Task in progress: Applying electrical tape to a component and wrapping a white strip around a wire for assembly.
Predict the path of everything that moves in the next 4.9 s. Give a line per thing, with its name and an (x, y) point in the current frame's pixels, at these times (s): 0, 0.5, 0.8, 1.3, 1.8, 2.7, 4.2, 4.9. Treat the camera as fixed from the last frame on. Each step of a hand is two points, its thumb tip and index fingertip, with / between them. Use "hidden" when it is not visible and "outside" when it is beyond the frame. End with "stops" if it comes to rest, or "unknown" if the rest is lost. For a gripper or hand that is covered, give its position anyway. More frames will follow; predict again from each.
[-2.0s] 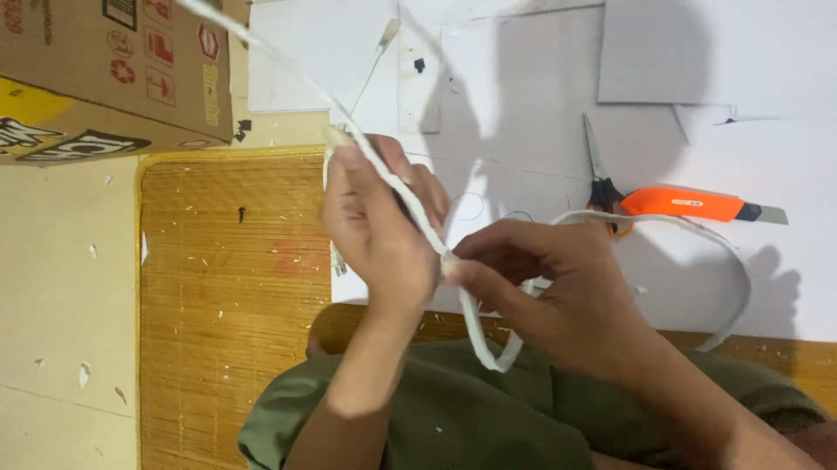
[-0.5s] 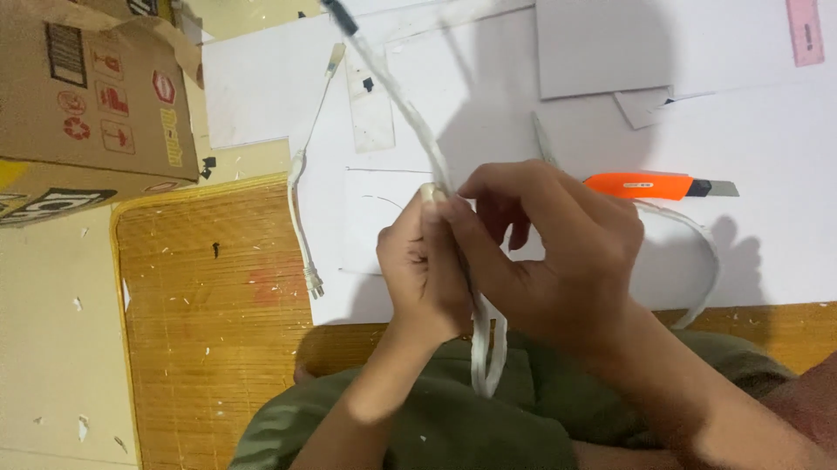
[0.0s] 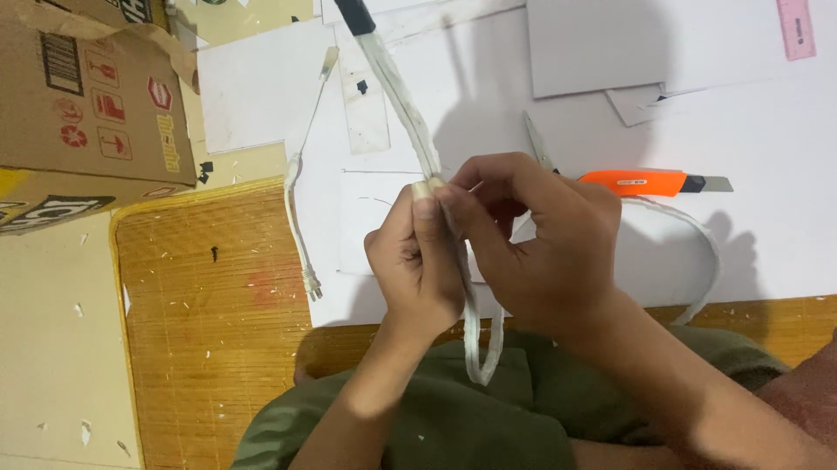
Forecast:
white flexible LED strip: (468, 298) (472, 303) (471, 306) (446, 305) (439, 309) (458, 325) (436, 310) (399, 303)
left hand: (432, 203)/(454, 238) (435, 203)/(464, 234) (434, 199)/(456, 234) (372, 186)/(422, 208) (371, 186)/(417, 198) (370, 183)/(417, 192) (339, 159)/(391, 169) (285, 158)/(335, 174)
right hand: (450, 195)/(462, 188) (454, 198)/(464, 195) (447, 199)/(463, 198) (426, 228)/(435, 224) (418, 239)/(404, 201) (428, 235)/(410, 204) (420, 272)/(398, 243) (399, 297)/(399, 263)

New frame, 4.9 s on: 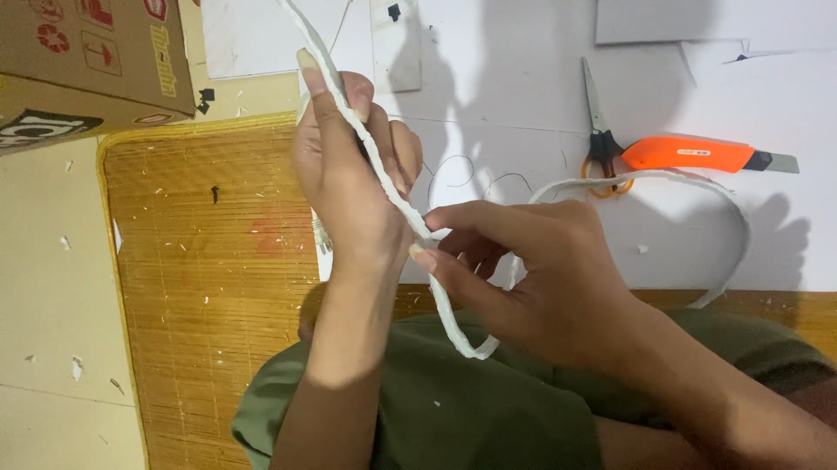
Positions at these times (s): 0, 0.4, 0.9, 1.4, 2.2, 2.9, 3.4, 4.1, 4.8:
white flexible LED strip: (434, 277) (448, 262) (486, 259) (469, 213) (452, 222) (481, 168) (570, 225) (556, 187) (555, 197)
left hand: (307, 86)/(368, 113) (340, 82)/(402, 102) (449, 119)/(432, 158) (421, 118)/(430, 137) (340, 155)/(343, 150) (217, 115)/(232, 91) (510, 199)/(505, 190) (543, 217)/(564, 190) (543, 231)/(561, 191)
right hand: (432, 269)/(435, 229) (447, 246)/(439, 213) (473, 222)/(463, 205) (467, 204)/(441, 200) (493, 259)/(478, 241) (513, 198)/(508, 155) (553, 108)/(537, 121) (666, 51)/(625, 29) (617, 73)/(570, 88)

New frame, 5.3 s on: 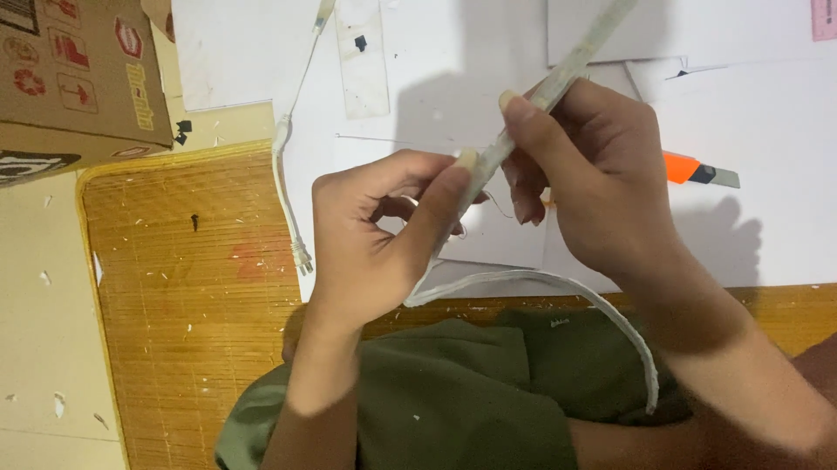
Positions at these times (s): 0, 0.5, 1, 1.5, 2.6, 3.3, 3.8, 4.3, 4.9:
white flexible LED strip: (480, 170) (483, 195) (478, 193) (495, 188) (483, 193) (499, 191) (494, 178) (491, 195) (497, 195)
left hand: (463, 177)/(472, 182) (458, 194)/(463, 197) (462, 185)/(455, 208) (433, 154)/(432, 193) (473, 172)/(488, 178) (486, 190)/(495, 154) (479, 176)/(484, 175) (475, 181)/(482, 207) (483, 185)/(476, 216)
right hand: (519, 109)/(505, 139) (500, 133)/(494, 167) (492, 134)/(484, 154) (543, 97)/(533, 115) (510, 112)/(506, 129) (556, 77)/(536, 108) (563, 62)/(545, 94) (535, 85)/(525, 120) (527, 91)/(512, 122)

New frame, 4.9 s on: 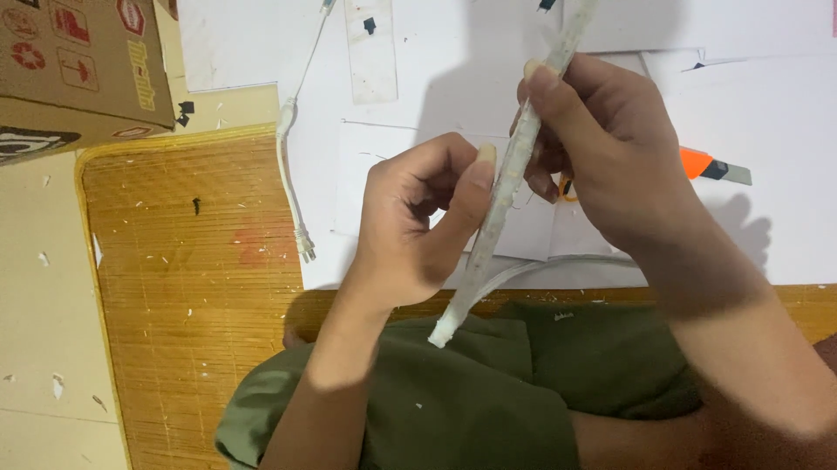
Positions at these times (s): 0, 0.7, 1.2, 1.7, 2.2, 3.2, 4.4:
white flexible LED strip: (506, 187) (505, 187) (500, 187) (496, 187) (489, 185) (486, 179) (476, 176)
left hand: (492, 175)/(484, 207) (490, 188)/(499, 185) (482, 187)/(487, 193) (478, 191)/(478, 199) (460, 209)/(456, 208) (461, 185)/(471, 186) (437, 165)/(439, 170)
right hand: (539, 80)/(523, 113) (554, 72)/(534, 108) (550, 70)/(536, 104) (538, 72)/(532, 112) (523, 90)/(522, 120) (542, 75)/(530, 98) (573, 69)/(571, 72)

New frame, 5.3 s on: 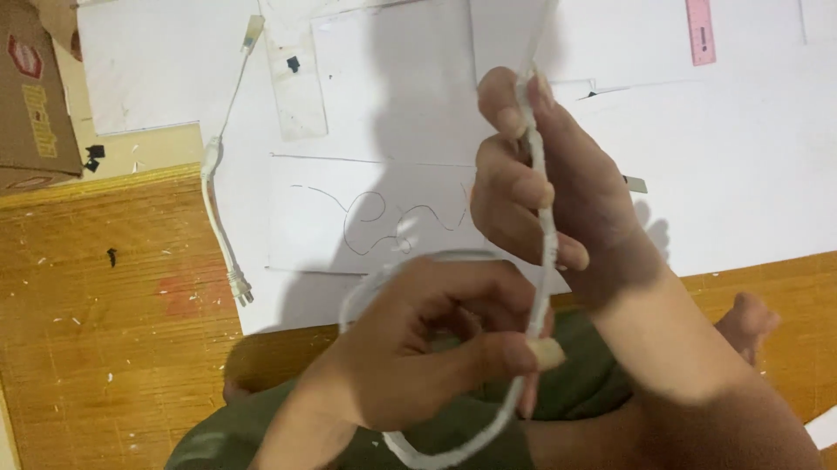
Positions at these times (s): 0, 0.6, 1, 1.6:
white flexible LED strip: (544, 281) (426, 204) (426, 182) (404, 159)
left hand: (540, 357)/(537, 359) (398, 227)/(410, 194) (407, 208)/(413, 180) (375, 184)/(386, 166)
right hand: (545, 93)/(531, 133) (471, 118)/(450, 107) (456, 127)/(455, 120) (440, 127)/(424, 136)

